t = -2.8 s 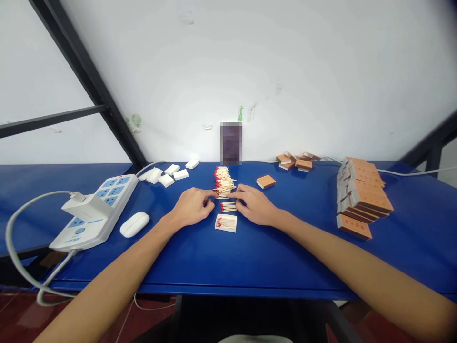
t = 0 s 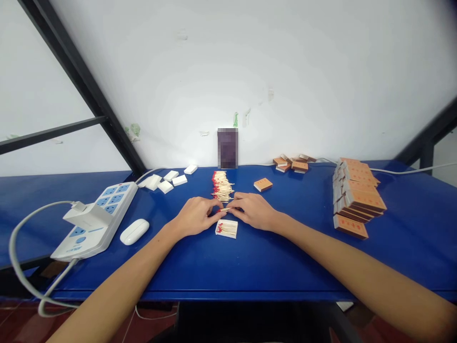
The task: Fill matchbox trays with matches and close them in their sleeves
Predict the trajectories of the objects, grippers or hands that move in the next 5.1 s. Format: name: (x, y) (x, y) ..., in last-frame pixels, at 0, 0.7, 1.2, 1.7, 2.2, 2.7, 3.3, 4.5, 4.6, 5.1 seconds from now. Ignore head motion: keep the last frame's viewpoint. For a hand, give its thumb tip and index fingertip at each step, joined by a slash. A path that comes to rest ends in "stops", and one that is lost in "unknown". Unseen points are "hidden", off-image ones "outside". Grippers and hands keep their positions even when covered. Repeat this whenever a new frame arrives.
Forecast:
small bunch of red-tipped matches: (225, 211) (225, 208) (225, 207) (224, 207) (225, 223) (227, 220) (223, 224) hidden hidden hidden
left hand: (225, 213)/(221, 212) (224, 210)/(220, 212) (221, 209)/(218, 209) (222, 210)/(217, 209) (224, 226)/(216, 230) (225, 225)/(219, 225) (223, 216)/(224, 226) (218, 207)/(216, 215) (214, 202)/(215, 206) (213, 206)/(217, 204)
right hand: (229, 210)/(227, 212) (228, 208)/(230, 213) (227, 209)/(230, 209) (227, 209)/(230, 208) (229, 226)/(237, 232) (234, 225)/(225, 222) (230, 232)/(228, 227) (231, 229)/(227, 224) (231, 228)/(227, 221) (232, 207)/(224, 204)

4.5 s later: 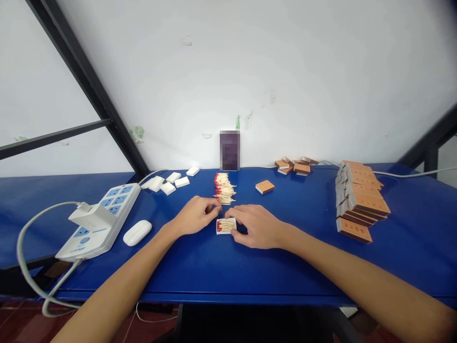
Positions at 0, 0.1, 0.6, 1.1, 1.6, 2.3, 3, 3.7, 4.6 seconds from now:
left hand: (221, 209)/(219, 217) (217, 203)/(218, 207) (216, 208)/(220, 205) (216, 208)/(219, 208) (213, 205)/(218, 202) (215, 207)/(219, 207) (217, 207)/(220, 206) (219, 208)/(221, 209) (215, 205)/(219, 205)
right hand: (234, 231)/(230, 226) (234, 230)/(230, 223) (235, 209)/(227, 206) (235, 209)/(227, 208) (234, 207)/(227, 204) (235, 208)/(227, 206) (238, 208)/(227, 208) (240, 203)/(232, 201) (239, 204)/(231, 202)

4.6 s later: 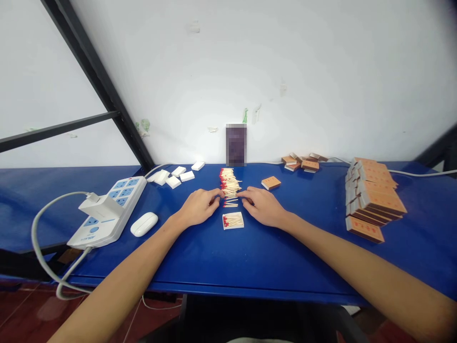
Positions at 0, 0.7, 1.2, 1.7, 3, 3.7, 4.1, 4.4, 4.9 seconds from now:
right hand: (244, 199)/(236, 197) (245, 199)/(235, 199) (243, 201)/(235, 201) (244, 204)/(232, 207) (243, 204)/(231, 203) (242, 201)/(231, 196) stops

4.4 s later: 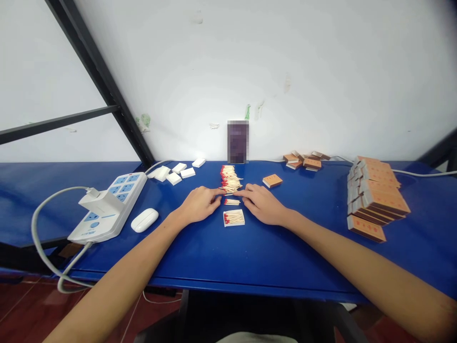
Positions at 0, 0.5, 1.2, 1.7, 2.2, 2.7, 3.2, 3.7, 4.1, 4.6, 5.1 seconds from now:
left hand: (220, 198)/(227, 194) (220, 200)/(229, 195) (220, 200)/(228, 200) (218, 196)/(225, 193) (218, 196)/(225, 193) (221, 198)/(226, 197) (228, 202)/(227, 202) (232, 205)/(226, 203) (233, 204)/(229, 201) (231, 201)/(226, 203) (232, 205)/(224, 206)
right hand: (243, 197)/(232, 194) (242, 198)/(232, 194) (243, 198)/(234, 197) (240, 198)/(232, 195) (239, 199)/(232, 194) (241, 199)/(233, 199) (241, 201)/(235, 199) (236, 204)/(233, 200) (236, 204)/(233, 205) (237, 202)/(238, 204) (238, 202)/(238, 203)

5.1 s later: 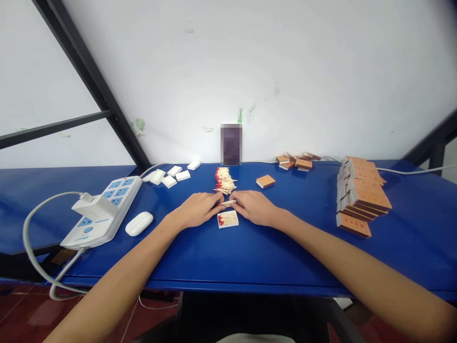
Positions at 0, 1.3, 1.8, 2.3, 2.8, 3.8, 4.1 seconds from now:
small bunch of red-tipped matches: (228, 203) (230, 216) hidden hidden hidden hidden hidden
left hand: (226, 207)/(219, 208) (223, 204)/(226, 205) (222, 198)/(219, 202) (230, 207)/(229, 210) (225, 215)/(227, 203) (224, 222)/(226, 217) (226, 222)/(226, 218)
right hand: (232, 203)/(233, 204) (234, 217)/(235, 218) (234, 212)/(234, 213) (233, 203)/(234, 205) (233, 213)/(232, 216) (234, 207)/(234, 208) (239, 207)/(235, 208)

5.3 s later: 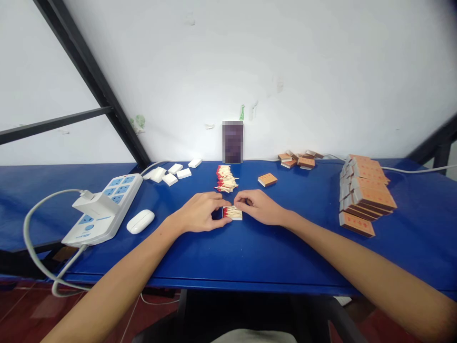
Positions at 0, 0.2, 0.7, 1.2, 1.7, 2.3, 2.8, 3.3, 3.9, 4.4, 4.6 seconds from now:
a few red-tipped matches: hidden hidden hidden hidden hidden hidden (225, 189) (226, 190) (229, 199) (228, 203) (229, 204)
left hand: (231, 219)/(231, 209) (231, 218)/(233, 208) (223, 199)/(226, 193) (218, 194)/(221, 192) (215, 193)/(219, 188) (214, 189)/(219, 190) (215, 190)/(219, 187) (215, 194)/(214, 196) (226, 205)/(223, 204) (223, 205)/(224, 205) (221, 203)/(221, 203)
right hand: (237, 205)/(237, 210) (237, 208)/(237, 210) (238, 216)/(238, 208) (235, 220)/(230, 210) (233, 218)/(226, 208) (230, 195)/(229, 192) (228, 192)/(230, 193) (234, 191)/(236, 194) (236, 201)/(239, 204) (236, 206)/(238, 208) (236, 205)/(236, 207)

